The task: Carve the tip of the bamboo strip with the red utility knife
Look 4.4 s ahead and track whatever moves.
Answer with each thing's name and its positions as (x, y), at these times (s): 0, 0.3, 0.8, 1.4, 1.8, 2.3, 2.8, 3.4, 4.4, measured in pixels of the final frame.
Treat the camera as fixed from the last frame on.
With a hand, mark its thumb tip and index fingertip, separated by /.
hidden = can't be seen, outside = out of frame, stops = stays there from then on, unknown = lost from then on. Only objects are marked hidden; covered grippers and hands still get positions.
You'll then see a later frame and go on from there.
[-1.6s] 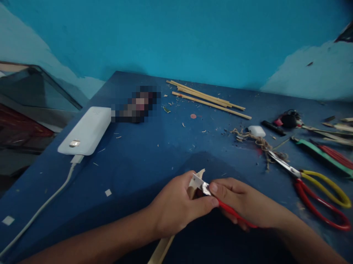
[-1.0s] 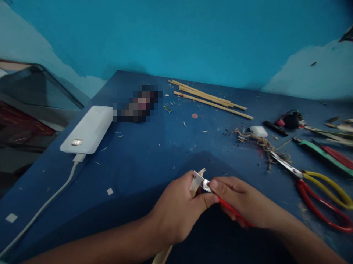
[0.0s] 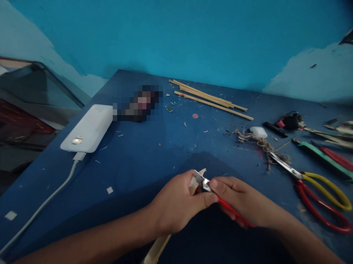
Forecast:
bamboo strip: (167, 235) (167, 235) (163, 233) (167, 237) (169, 235) (167, 236) (164, 234) (165, 227) (163, 229)
red utility knife: (222, 202) (222, 203) (221, 201) (219, 198) (218, 196) (216, 196) (216, 196) (219, 190) (220, 190)
left hand: (216, 196)/(205, 192) (218, 198)/(206, 194) (216, 195)/(208, 192) (212, 190)/(212, 188) (211, 187)/(209, 186) (210, 187)/(207, 187) (211, 186)/(209, 188) (211, 185)/(209, 187) (203, 191)/(205, 195)
right hand: (209, 182)/(218, 205) (209, 184)/(218, 205) (208, 180)/(217, 204) (207, 178)/(216, 201) (207, 175)/(215, 199) (208, 177)/(215, 200) (208, 178)/(216, 202) (209, 186)/(215, 200) (212, 190)/(218, 203)

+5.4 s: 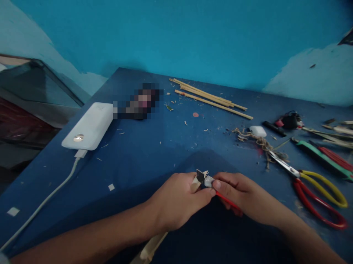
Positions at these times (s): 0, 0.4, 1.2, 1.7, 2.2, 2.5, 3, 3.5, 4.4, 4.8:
bamboo strip: (162, 232) (161, 234) (161, 233) (161, 232) (161, 230) (161, 229) (163, 228) (163, 227) (164, 224) (165, 223)
left hand: (212, 190)/(211, 200) (211, 186)/(211, 197) (211, 184)/(209, 194) (210, 184)/(207, 195) (210, 183)/(206, 193) (211, 181)/(202, 194) (213, 183)/(204, 193) (212, 181)/(208, 194) (220, 194)/(209, 197) (222, 197)/(215, 202)
right hand: (211, 182)/(219, 199) (209, 180)/(219, 199) (209, 178)/(218, 197) (209, 178)/(218, 198) (210, 178)/(217, 199) (209, 178)/(217, 198) (210, 172)/(217, 194) (209, 176)/(218, 195) (207, 178)/(219, 201) (207, 180)/(218, 201)

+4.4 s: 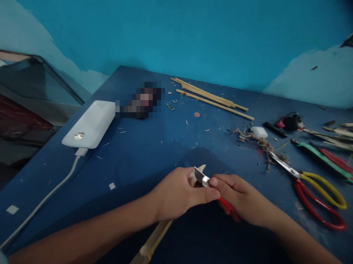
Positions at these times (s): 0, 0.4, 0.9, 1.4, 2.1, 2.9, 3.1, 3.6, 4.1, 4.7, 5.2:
bamboo strip: (166, 224) (166, 223) (167, 228) (168, 228) (170, 226) (168, 230) (169, 231) (167, 228) (169, 232) (170, 227) (171, 227)
red utility knife: (219, 197) (221, 197) (216, 191) (215, 188) (225, 200) (225, 201) (224, 199) (222, 199) (223, 200) (222, 204) (236, 181)
left hand: (222, 195)/(210, 197) (225, 197)/(217, 202) (216, 182)/(215, 191) (214, 180)/(204, 195) (226, 207)/(209, 202) (223, 199)/(222, 206) (221, 198)/(218, 205) (221, 198)/(217, 199) (221, 197)/(213, 197) (228, 209)/(212, 208) (219, 195)/(204, 195)
right hand: (208, 178)/(221, 202) (208, 180)/(220, 201) (209, 174)/(218, 195) (210, 173)/(217, 195) (213, 182)/(223, 205) (212, 181)/(223, 205) (211, 181)/(223, 205) (210, 179)/(223, 204) (210, 182)/(223, 205) (211, 186)/(221, 211) (218, 172)/(222, 175)

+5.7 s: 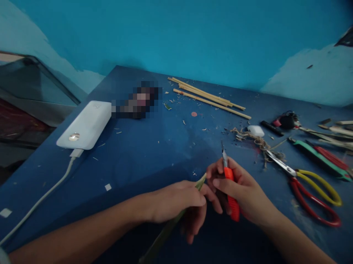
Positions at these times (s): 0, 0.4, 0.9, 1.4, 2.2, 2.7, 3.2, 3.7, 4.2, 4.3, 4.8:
bamboo strip: (172, 224) (177, 223) (178, 223) (185, 230) (184, 233) (182, 232) (183, 234) (183, 235) (184, 233) (184, 232) (185, 230)
red utility knife: (230, 182) (231, 187) (227, 184) (225, 185) (226, 192) (228, 191) (228, 190) (228, 190) (229, 189) (230, 188) (230, 183)
left hand: (204, 205)/(220, 219) (203, 209)/(242, 235) (204, 205)/(223, 259) (226, 239)/(218, 239) (224, 247)/(221, 244) (216, 237)/(224, 241) (216, 246)/(224, 244) (217, 243)/(224, 242) (216, 233)/(226, 236) (216, 230)/(226, 235) (215, 210)/(224, 226)
right hand: (212, 180)/(218, 175) (213, 181)/(220, 175) (210, 185)/(215, 177) (208, 195)/(214, 183) (210, 199)/(215, 185) (211, 194)/(217, 184) (211, 200)/(214, 188) (212, 198)/(218, 185) (213, 194)/(218, 181) (213, 193)/(219, 180) (213, 185)/(219, 175)

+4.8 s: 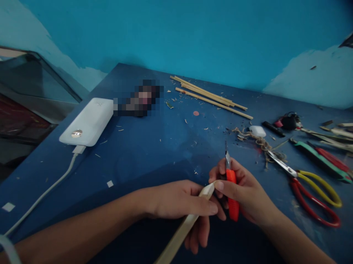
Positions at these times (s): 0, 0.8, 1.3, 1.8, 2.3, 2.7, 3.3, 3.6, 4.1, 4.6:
bamboo strip: (186, 227) (191, 226) (184, 214) (180, 216) (178, 223) (177, 224) (172, 228) (170, 227) (169, 227) (171, 223)
red utility knife: (232, 182) (232, 184) (235, 187) (224, 188) (221, 192) (221, 190) (220, 188) (220, 188) (218, 188) (217, 186)
left hand: (216, 208)/(225, 224) (224, 227)/(225, 229) (213, 189)/(209, 199) (203, 186)/(207, 195) (199, 185)/(202, 193) (216, 187)/(205, 195) (212, 181)/(208, 197) (212, 179)/(204, 198) (209, 176)/(198, 198) (205, 171)/(196, 195)
right hand: (215, 183)/(221, 173) (214, 185)/(222, 175) (220, 181)/(223, 184) (213, 197)/(215, 200) (210, 202)/(213, 205) (210, 202)/(216, 205) (208, 193)/(214, 202) (207, 192)/(213, 203) (205, 187)/(212, 197) (204, 183)/(211, 194)

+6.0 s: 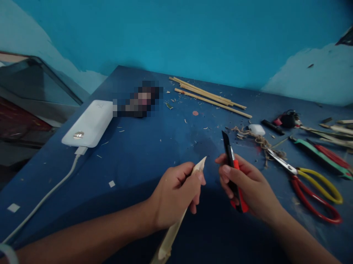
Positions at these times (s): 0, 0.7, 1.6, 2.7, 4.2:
bamboo strip: (180, 216) (183, 215) (173, 212) (172, 219) (169, 217)
red utility knife: (234, 172) (232, 171) (224, 172) (219, 178) (219, 176)
left hand: (200, 172)/(203, 186) (213, 181)/(204, 188) (201, 174)/(199, 176) (210, 174)/(201, 179) (213, 177)/(201, 177)
right hand: (221, 164)/(217, 162) (223, 174)/(220, 171) (217, 178)/(213, 171) (210, 184)/(209, 182) (209, 180)/(210, 186)

